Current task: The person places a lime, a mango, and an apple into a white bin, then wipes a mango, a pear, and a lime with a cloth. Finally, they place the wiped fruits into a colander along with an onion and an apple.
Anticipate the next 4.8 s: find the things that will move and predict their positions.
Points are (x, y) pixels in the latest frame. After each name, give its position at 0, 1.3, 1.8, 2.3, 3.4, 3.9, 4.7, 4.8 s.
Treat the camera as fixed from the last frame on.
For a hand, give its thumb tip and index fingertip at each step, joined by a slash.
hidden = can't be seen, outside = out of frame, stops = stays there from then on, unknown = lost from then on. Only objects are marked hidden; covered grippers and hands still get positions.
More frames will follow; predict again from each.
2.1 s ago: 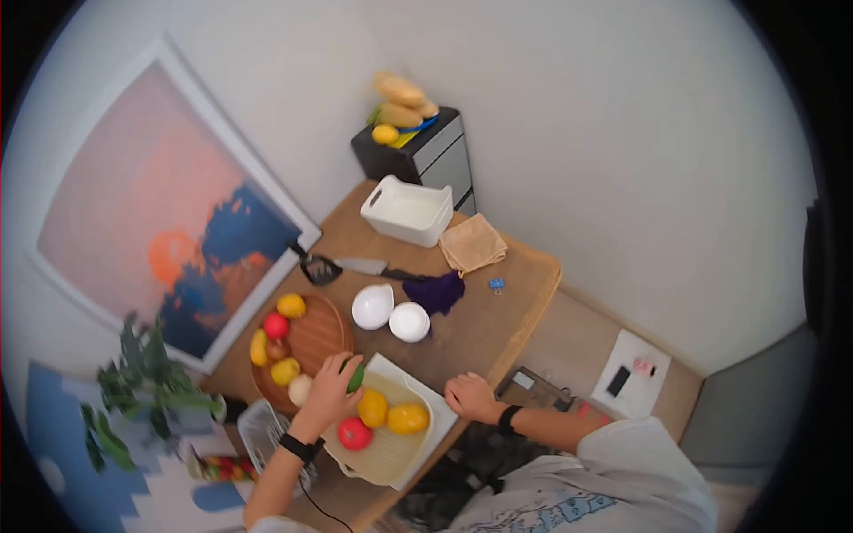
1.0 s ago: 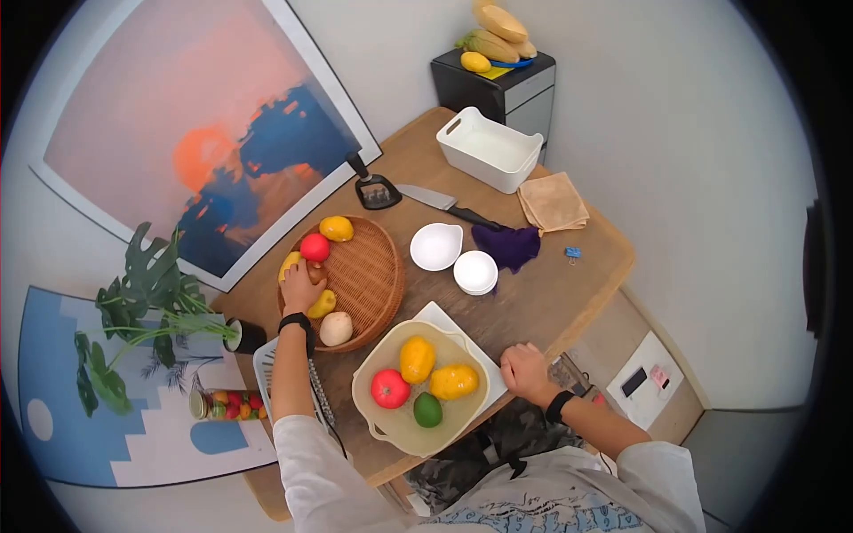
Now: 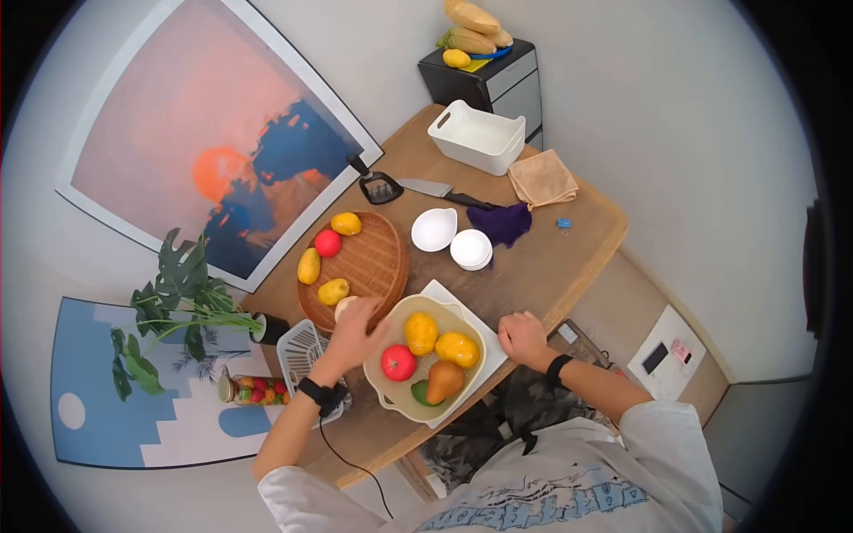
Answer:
cream plastic colander: (424, 357) (415, 364) (407, 367) (411, 373) (400, 362) (408, 373) (403, 368) (410, 372)
green lime: (422, 392) (408, 401) (396, 409) (399, 409) (389, 401) (391, 412) (381, 396) (389, 399)
brown pear: (444, 381) (442, 385) (437, 395) (438, 398) (427, 387) (432, 398) (420, 394) (426, 399)
red apple: (399, 362) (382, 370) (371, 369) (373, 374) (372, 354) (370, 367) (370, 363) (380, 362)
yellow mango: (421, 333) (406, 340) (406, 331) (402, 337) (403, 325) (406, 335) (407, 335) (416, 339)
yellow mango: (457, 349) (449, 353) (454, 357) (443, 358) (441, 349) (449, 361) (443, 361) (454, 369)
left hand: (389, 323)/(382, 302) (364, 401)/(380, 405) (348, 404)/(371, 409) (346, 408)/(366, 402) (337, 395)/(357, 395) (337, 401)/(361, 410) (335, 392)/(359, 397) (339, 392)/(363, 397)
right hand: (500, 329)/(505, 331) (455, 321)/(449, 314) (467, 318)/(453, 304) (466, 324)/(452, 313) (457, 313)/(445, 306) (455, 304)/(449, 323) (443, 305)/(440, 327) (446, 307)/(443, 329)

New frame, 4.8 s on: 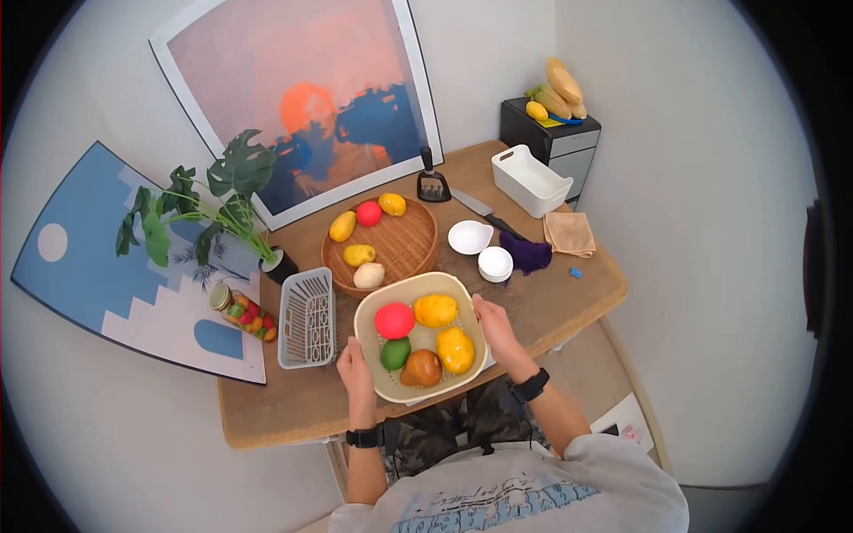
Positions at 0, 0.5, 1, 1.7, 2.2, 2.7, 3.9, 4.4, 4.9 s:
green lime: (395, 353) (402, 347) (412, 351) (400, 332) (392, 338) (398, 362) (400, 353) (393, 356) (393, 349)
brown pear: (421, 369) (420, 371) (424, 373) (424, 365) (424, 367) (435, 383) (441, 370) stops
red apple: (395, 320) (384, 326) (395, 338) (377, 355) (378, 377) (396, 398) (402, 391) (400, 396) (400, 389)
yellow mango: (436, 310) (432, 313) (439, 311) (429, 294) (435, 298) (439, 326) (429, 316) stops
yellow mango: (456, 350) (456, 355) (460, 354) (459, 343) (461, 343) (468, 360) (478, 347) stops
left hand: (345, 335)/(364, 347) (347, 330)/(363, 348) (346, 331)/(360, 349) (329, 340)/(348, 360) (323, 349)/(348, 350) (342, 357)/(364, 357) (339, 348)/(361, 360) stops
right hand: (473, 291)/(463, 310) (475, 295)/(465, 313) (481, 291)/(469, 308) (490, 286)/(475, 302) (493, 286)/(482, 309) (488, 301)/(472, 320) (501, 286)/(484, 302) stops

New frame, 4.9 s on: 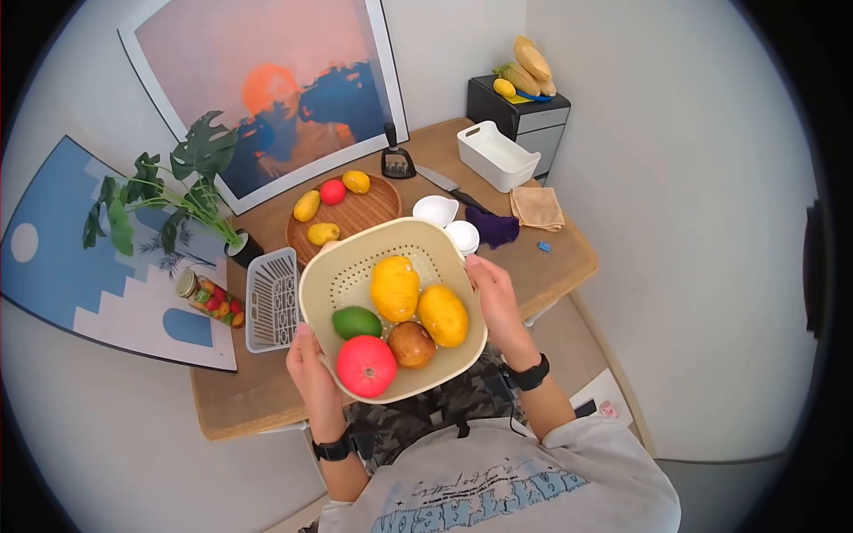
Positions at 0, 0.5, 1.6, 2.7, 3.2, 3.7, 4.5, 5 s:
green lime: (356, 324) (363, 311) (340, 282) (350, 290) (349, 295) (342, 289) (340, 289) (348, 299)
brown pear: (409, 345) (415, 334) (407, 323) (412, 329) (415, 331) (415, 329) (414, 324) (417, 332)
red apple: (365, 365) (373, 351) (363, 328) (370, 327) (370, 338) (368, 335) (364, 335) (373, 343)
yellow mango: (395, 288) (398, 280) (381, 268) (384, 277) (380, 278) stops
yellow mango: (443, 316) (441, 303) (426, 285) (418, 281) (417, 277) (418, 278) (422, 275) (420, 283)
left hand: (302, 324)/(326, 332) (315, 316)/(332, 338) (311, 316)/(325, 328) (318, 312)/(334, 324) (313, 310)/(327, 323) (313, 311)/(328, 327) (303, 313)/(315, 333) (314, 324)/(327, 340)
right hand: (467, 258)/(451, 274) (469, 257)/(454, 272) (455, 254)/(440, 269) (449, 262)/(442, 280) (446, 263)/(442, 283) (451, 260)/(443, 279) (458, 258)/(451, 279) (461, 267)/(460, 289)

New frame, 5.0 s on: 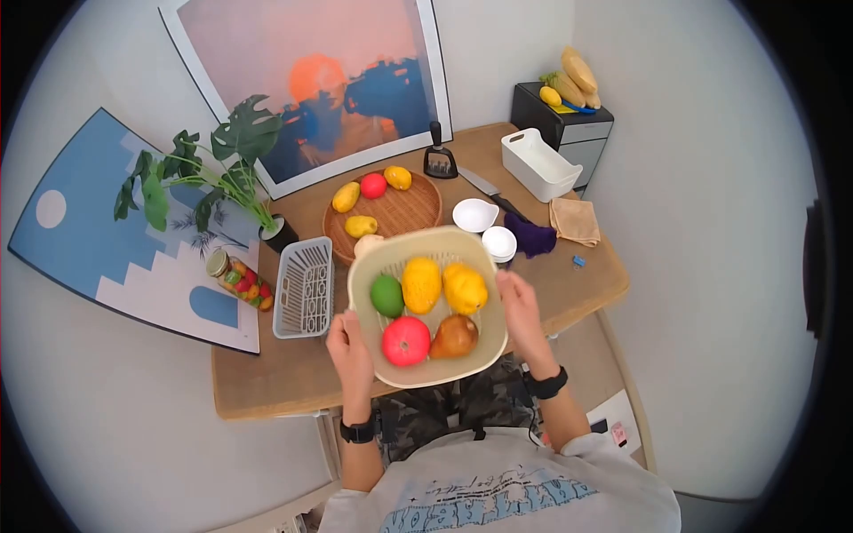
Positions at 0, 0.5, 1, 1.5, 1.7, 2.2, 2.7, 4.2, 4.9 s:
cream plastic colander: (426, 306) (434, 323) (434, 319) (432, 320) (430, 327) (423, 325) (428, 313) stops
green lime: (386, 296) (398, 316) (401, 313) (400, 309) (400, 325) (400, 312) stops
red apple: (405, 341) (417, 358) (418, 349) (414, 350) (414, 357) (410, 347) (413, 330) (348, 310) (259, 267)
yellow mango: (421, 285) (430, 314) (428, 302) (427, 311) (427, 323) (428, 315) stops
yellow mango: (464, 288) (462, 308) (460, 300) (456, 300) (454, 312) (449, 294) stops
left hand: (348, 317)/(359, 334) (362, 327)/(372, 341) (368, 319)/(373, 336) (370, 323)/(372, 336) (371, 330)/(371, 339) (421, 351)/(406, 335) (433, 341)/(405, 315) (370, 318)/(327, 294) (417, 343)/(405, 322)
right hand: (500, 275)/(496, 296) (493, 284)/(487, 302) (489, 282)/(488, 301) (483, 290)/(488, 303) (480, 298)/(484, 308) (473, 299)/(476, 310) (457, 310)/(467, 293) (440, 331)/(439, 312) (439, 336)/(445, 314)

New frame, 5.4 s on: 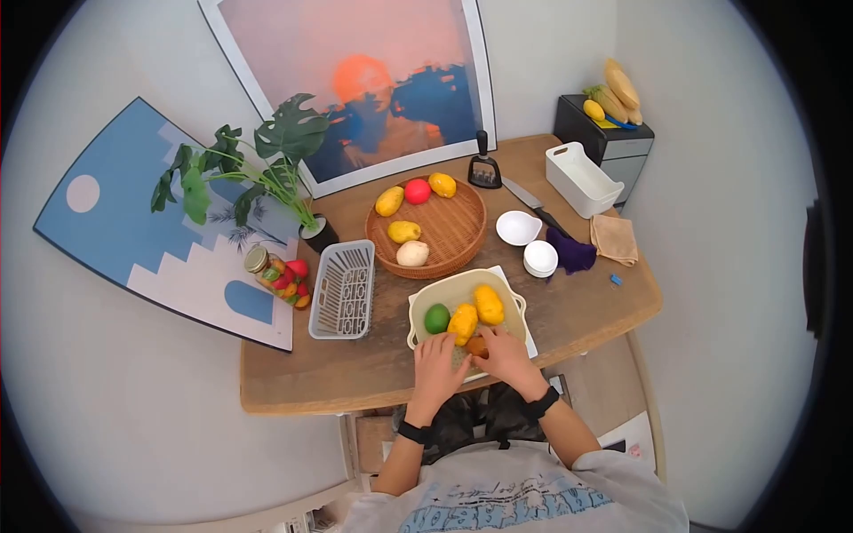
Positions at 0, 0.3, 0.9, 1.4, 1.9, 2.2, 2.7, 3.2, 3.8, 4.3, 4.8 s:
brown pear: (477, 346) (477, 344) (345, 302) (343, 322) stops
red apple: (299, 269) (299, 269) (299, 269) (288, 265) (282, 263) (282, 265) (304, 275) (341, 293) stops
yellow mango: (462, 324) (462, 324) (462, 324) (462, 324) (462, 324) (462, 324) (462, 324) (462, 324) (462, 324) (462, 324) (483, 348)
left hand: (467, 358)/(454, 333) (474, 365)/(460, 330) (365, 303)/(336, 280) (315, 270)/(307, 263) (305, 269)/(297, 262) (301, 269)/(296, 263) (313, 240)/(311, 228) (414, 318)/(419, 293) (447, 335)/(452, 319) (392, 296)/(374, 267) (491, 358)/(480, 339)
right hand: (473, 360)/(481, 334) (470, 356)/(478, 327) (535, 317)/(538, 305) (553, 327)/(557, 315) (550, 330)/(553, 318) (549, 329)/(553, 318) (546, 327)/(549, 317) (546, 326)/(550, 318) (542, 327)/(545, 321) stops

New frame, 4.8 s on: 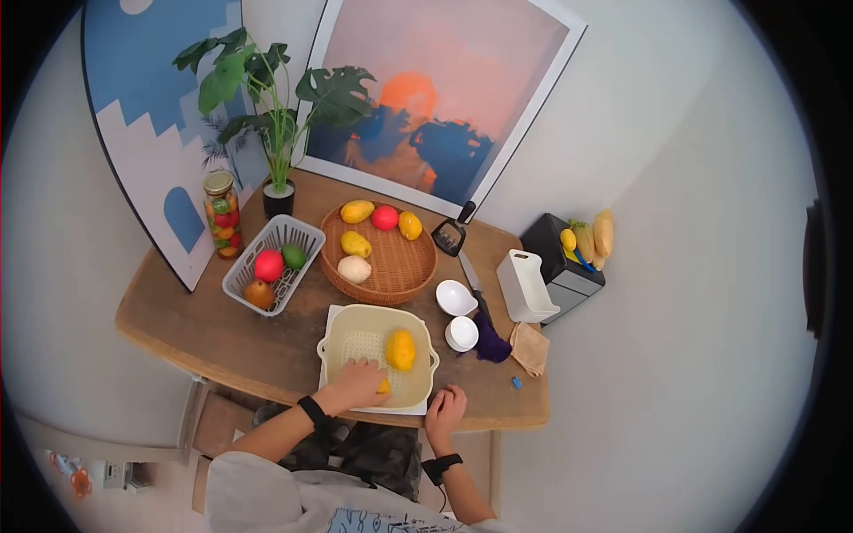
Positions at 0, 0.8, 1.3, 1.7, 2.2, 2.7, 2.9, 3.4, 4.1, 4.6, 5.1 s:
yellow mango: (378, 386) (256, 263) stops
yellow mango: (400, 350) (400, 350) (391, 337) (387, 344) (383, 344) (294, 240) (308, 237) stops
left hand: (385, 399)/(381, 377) (383, 338)/(387, 307) (400, 371)/(409, 351) (379, 355)/(387, 333) (382, 360)/(373, 336) (319, 267)/(294, 240) (329, 328)/(314, 309) (333, 348)/(323, 357) (308, 353)/(299, 363) (310, 352)/(300, 361) (308, 338)/(300, 349)

